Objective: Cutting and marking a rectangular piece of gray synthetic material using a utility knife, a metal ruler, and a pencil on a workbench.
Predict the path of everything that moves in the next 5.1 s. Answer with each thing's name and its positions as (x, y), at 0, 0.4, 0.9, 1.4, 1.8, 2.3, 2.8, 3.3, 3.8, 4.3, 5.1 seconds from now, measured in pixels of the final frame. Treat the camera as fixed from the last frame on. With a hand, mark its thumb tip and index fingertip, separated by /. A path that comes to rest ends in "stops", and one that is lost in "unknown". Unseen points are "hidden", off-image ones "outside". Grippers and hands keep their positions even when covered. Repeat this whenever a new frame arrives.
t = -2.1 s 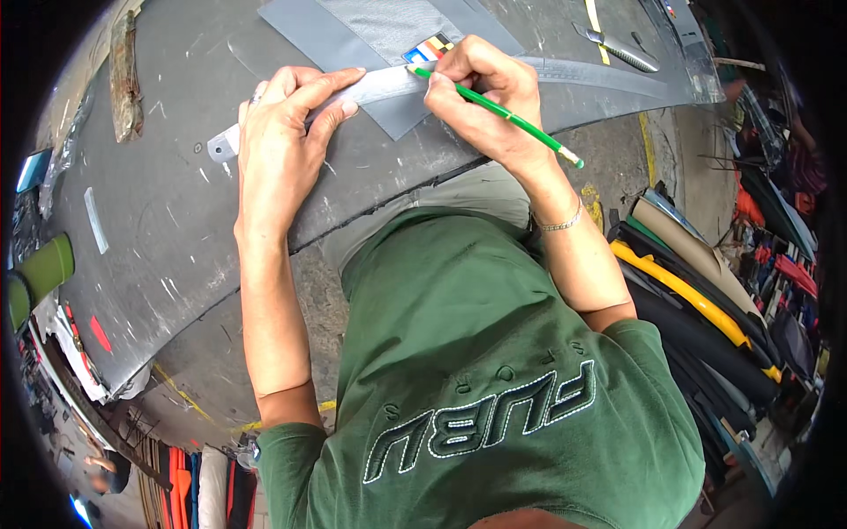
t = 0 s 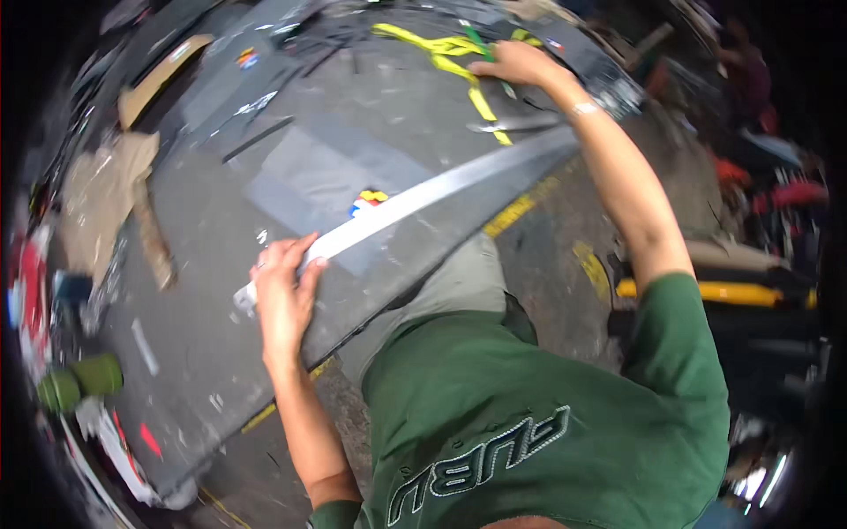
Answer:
green pencil: (487, 56) (441, 70) stops
long metal ruler: (417, 198) (388, 213) (402, 207) (408, 201) (404, 204) (404, 147) (416, 208) (414, 211) (427, 217) (489, 160) (420, 216)
utility knife: (523, 124) (523, 124) (532, 130) (536, 124) (541, 154) (578, 223) (531, 281) (510, 274) (524, 276) (573, 261) (520, 272)
gray fabric panel with flag logo: (331, 185) (331, 185) (331, 185) (331, 185) (331, 185) (331, 185) (382, 191) (380, 195) (386, 193) (345, 155) (431, 153)
left hand: (331, 260)/(321, 233) (340, 260)/(330, 231) (339, 251)/(328, 231) (336, 250)/(322, 234) (331, 254)/(318, 240) (304, 143)/(291, 99) (388, 206)/(334, 156) (386, 207)/(338, 159) (389, 173)/(347, 135) (355, 212)/(323, 177) (384, 213)/(347, 171)
right hand: (478, 71)/(512, 71) (430, 89)/(471, 75) (549, 143)/(536, 113) (555, 126)/(554, 109) (549, 160)/(545, 140) (577, 223)/(580, 218) (511, 291)/(520, 294) (489, 289)/(494, 285) (501, 289)/(508, 289) (542, 265)/(543, 267) (501, 283)/(511, 289)

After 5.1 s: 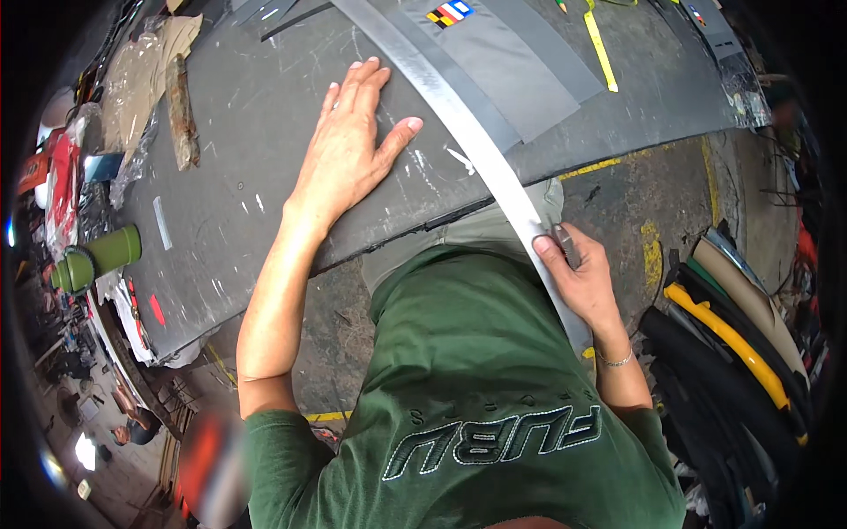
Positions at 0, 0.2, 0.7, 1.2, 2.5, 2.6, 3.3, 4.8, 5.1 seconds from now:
long metal ruler: (470, 135) (458, 141) (460, 142) (455, 144) (446, 126) (447, 125) (510, 120) (455, 132) (455, 134)
utility knife: (565, 243) (548, 246) (552, 236) (535, 239) (534, 216) (538, 219) (591, 165) (552, 207) (554, 207)
left hand: (421, 123)/(386, 69) (414, 126)/(381, 69) (414, 102)/(377, 56) (422, 109)/(381, 51) (407, 96)/(383, 44) (411, 94)/(381, 46) (398, 89)/(379, 50) (440, 131)/(382, 48) (440, 132)/(382, 49)
right hand: (542, 241)/(551, 250) (527, 243)/(542, 248) (526, 240)/(525, 240) (515, 237)/(520, 227) (510, 223)/(517, 220) (515, 226)/(514, 229) (578, 188)/(557, 207) (519, 216)/(524, 217) (521, 215)/(524, 218)

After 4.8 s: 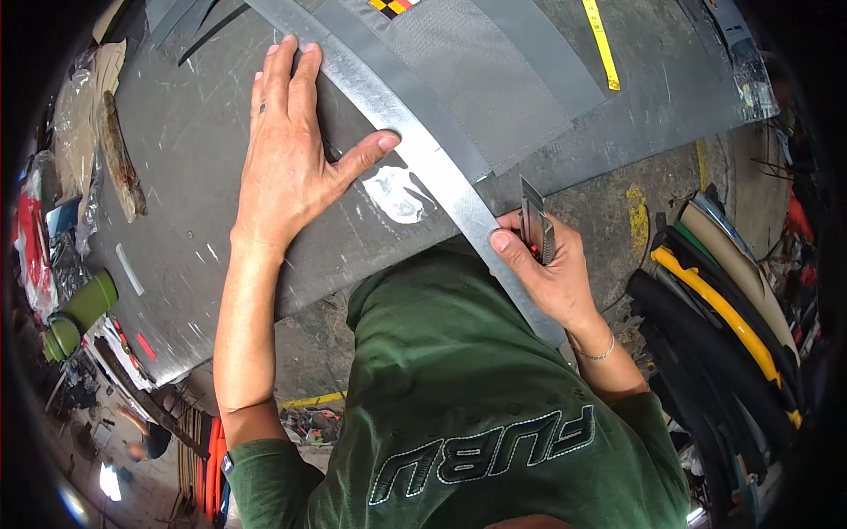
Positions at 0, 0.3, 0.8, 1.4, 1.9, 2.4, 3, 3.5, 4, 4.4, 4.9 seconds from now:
utility knife: (535, 224) (538, 222) (540, 221) (540, 216) (529, 202) (527, 200) (536, 210) (541, 214) stops

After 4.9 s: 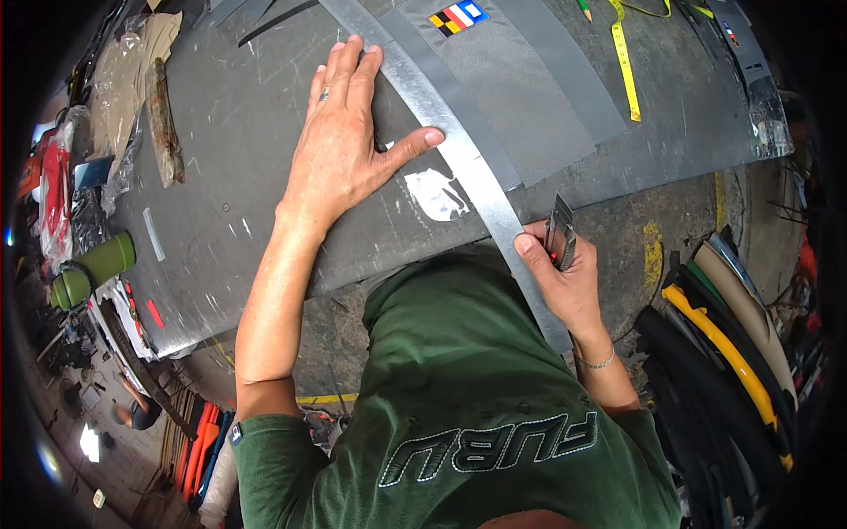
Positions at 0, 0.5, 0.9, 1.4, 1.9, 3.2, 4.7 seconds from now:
long metal ruler: (458, 148) (457, 148) (459, 148) (467, 162) (469, 165) (470, 167) hidden
utility knife: (561, 234) (561, 233) (560, 231) (552, 207) (544, 195) (549, 200) (600, 203)
right hand: (523, 238)/(524, 240) (522, 237)/(525, 239) (522, 236)/(525, 238) (518, 227)/(518, 224) (514, 219)/(511, 214) (516, 222)/(512, 222) (576, 196)/(560, 204)

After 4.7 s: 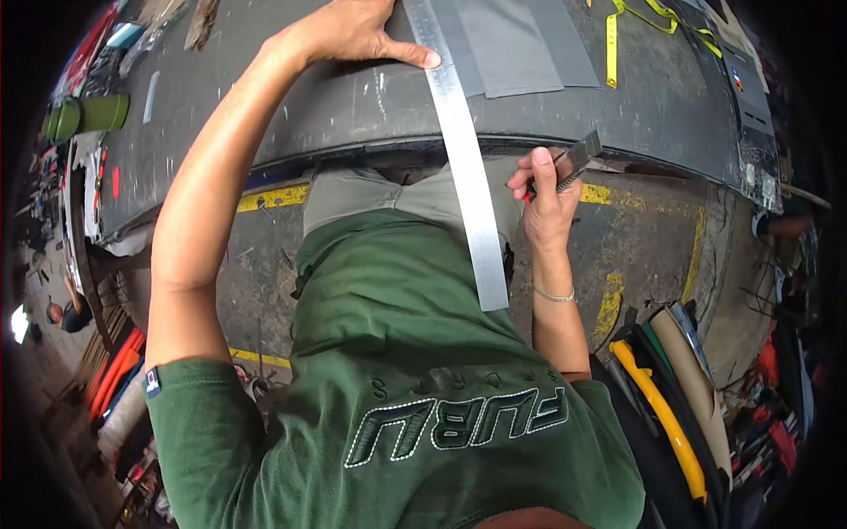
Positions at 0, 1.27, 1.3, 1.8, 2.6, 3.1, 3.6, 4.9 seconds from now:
long metal ruler: hidden (452, 107) (452, 107) (453, 110) (452, 99) (459, 99) (455, 95) (471, 108)
utility knife: (566, 165) (529, 128) (529, 128) (529, 129) (541, 104) (452, 4) (448, 3) (476, 78)
right hand: (543, 147)/(526, 161) (478, 144)/(477, 140) (478, 144)/(477, 140) (479, 145)/(477, 143) (526, 129)/(552, 77) (470, 31)/outside (470, 35)/outside (501, 118)/(486, 54)

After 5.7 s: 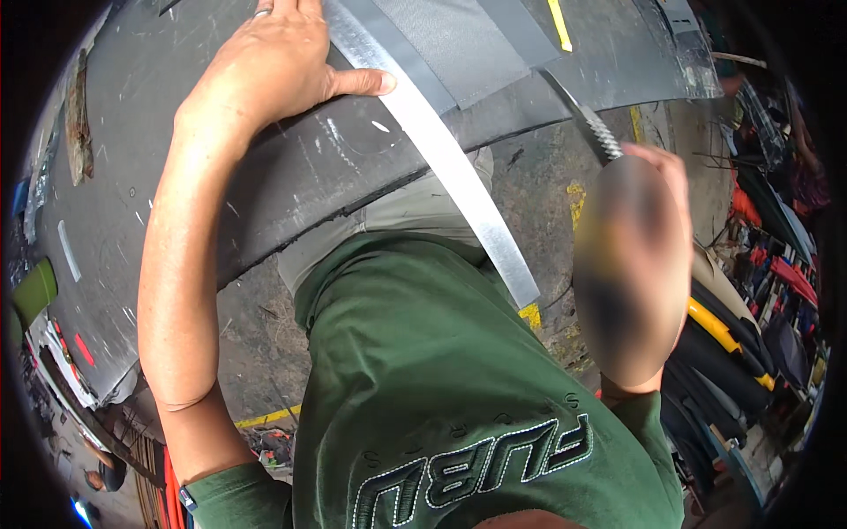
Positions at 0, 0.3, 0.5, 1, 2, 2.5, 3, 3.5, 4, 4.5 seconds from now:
long metal ruler: (417, 119) (420, 123) (419, 120) (414, 123) (420, 123) (422, 122) (406, 120) (400, 82) (370, 54) (554, 55)
utility knife: (596, 132) (642, 148) (602, 31) (404, 40) (409, 50) (404, 55) (445, 8) (608, 168) (507, 215) (595, 223)
gray fabric panel with flag logo: (450, 29) (450, 29) (450, 29) (450, 29) (450, 29) (450, 29) (450, 29) (450, 29) (416, 7) outside
left hand: (375, 87)/outside (371, 85)/outside (374, 87)/outside (375, 91)/outside (388, 92)/outside (392, 93)/outside (384, 100)/outside (380, 65)/outside (331, 82)/(292, 37) (263, 65)/(271, 17)
right hand: (632, 197)/(634, 143) (643, 154)/(663, 111) outside outside outside outside unknown

